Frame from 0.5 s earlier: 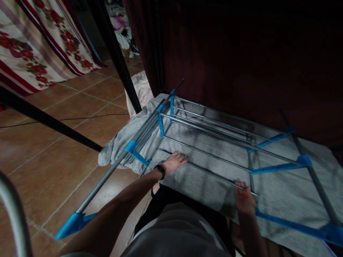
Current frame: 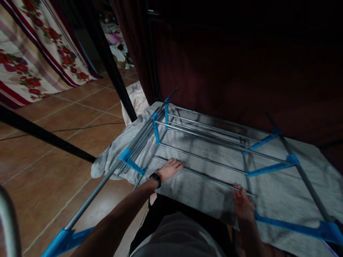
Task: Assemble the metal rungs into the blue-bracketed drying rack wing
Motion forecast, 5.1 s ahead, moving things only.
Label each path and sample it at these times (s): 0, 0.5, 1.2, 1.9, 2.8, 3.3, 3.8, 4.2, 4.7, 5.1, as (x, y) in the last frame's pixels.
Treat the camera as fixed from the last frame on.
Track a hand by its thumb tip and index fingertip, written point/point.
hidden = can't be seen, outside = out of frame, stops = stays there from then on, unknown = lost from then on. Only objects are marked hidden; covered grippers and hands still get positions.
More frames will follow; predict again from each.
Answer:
thin silver metal rung: (204, 175) (196, 170) (198, 167) (200, 167) (201, 168) (197, 168) (201, 171) stops
left hand: (175, 169)/(183, 165) (172, 164)/(179, 162) (177, 164)/(177, 161) (177, 164)/(176, 161) (178, 165)/(177, 161) (178, 165)/(178, 162) (174, 166)/(180, 164) stops
right hand: (242, 190)/(243, 194) (243, 188)/(241, 189) (243, 179)/(242, 179) (244, 180)/(243, 180) (242, 180)/(242, 179) (241, 181)/(243, 182) (241, 183)/(244, 187) (241, 183)/(243, 186) stops

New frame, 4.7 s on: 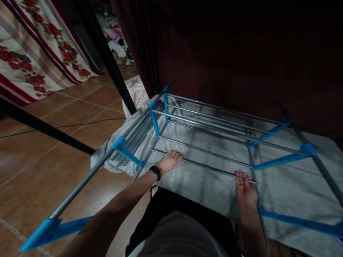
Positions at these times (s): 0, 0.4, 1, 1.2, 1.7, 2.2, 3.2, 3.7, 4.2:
thin silver metal rung: (203, 166) (203, 165) (203, 165) (203, 165) (204, 165) (203, 164) (202, 163) (196, 160) (197, 157)
right hand: (244, 178)/(248, 179) (246, 177)/(248, 179) (247, 179)/(248, 178) (246, 177)/(247, 179) (247, 177)/(248, 180) (246, 178)/(247, 178) (246, 176)/(247, 179) (247, 175)/(246, 178) (251, 169)/(251, 173)

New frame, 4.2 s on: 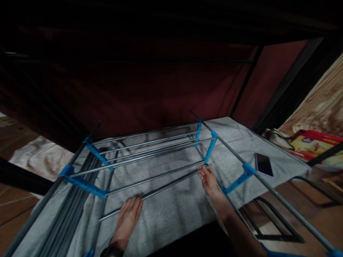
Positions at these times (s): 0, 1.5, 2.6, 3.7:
thin silver metal rung: (161, 189) (167, 177) (166, 173) (163, 166)
left hand: (142, 204)/(143, 199) (135, 203)/(139, 196) (139, 191)/(141, 185) (135, 176)/(136, 174)
right hand: (203, 167)/(206, 169) (202, 150)/(203, 152) stops

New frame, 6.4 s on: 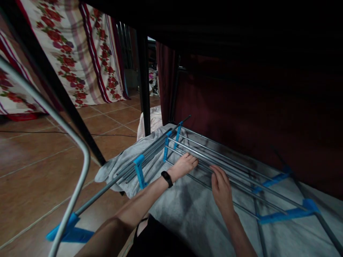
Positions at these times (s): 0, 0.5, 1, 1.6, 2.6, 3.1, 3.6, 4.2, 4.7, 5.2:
right hand: (213, 176)/(208, 167) (175, 157)/(173, 152) (173, 154)/(167, 151) (167, 151)/(167, 151) (166, 149)/(169, 149) (165, 149)/(170, 148) (166, 148)/(168, 150) (168, 150)/(168, 150) (168, 149)/(168, 149) (171, 153)/(173, 149)

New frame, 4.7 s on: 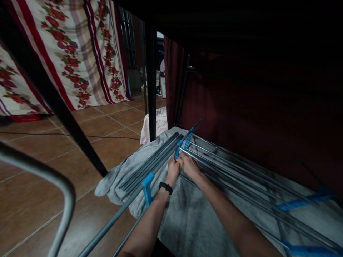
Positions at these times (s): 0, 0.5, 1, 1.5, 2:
right hand: (178, 159)/(177, 157) (181, 163)/(182, 158) (206, 176)/(203, 177) (205, 175)/(204, 178) (205, 178)/(202, 170)

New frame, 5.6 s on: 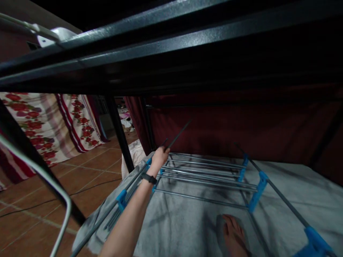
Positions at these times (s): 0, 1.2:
thin silver metal rung: (167, 149) (188, 219)
left hand: (169, 149)/(168, 153) (174, 219)/(179, 218)
right hand: (226, 227)/(220, 219) (239, 224)/(240, 228)

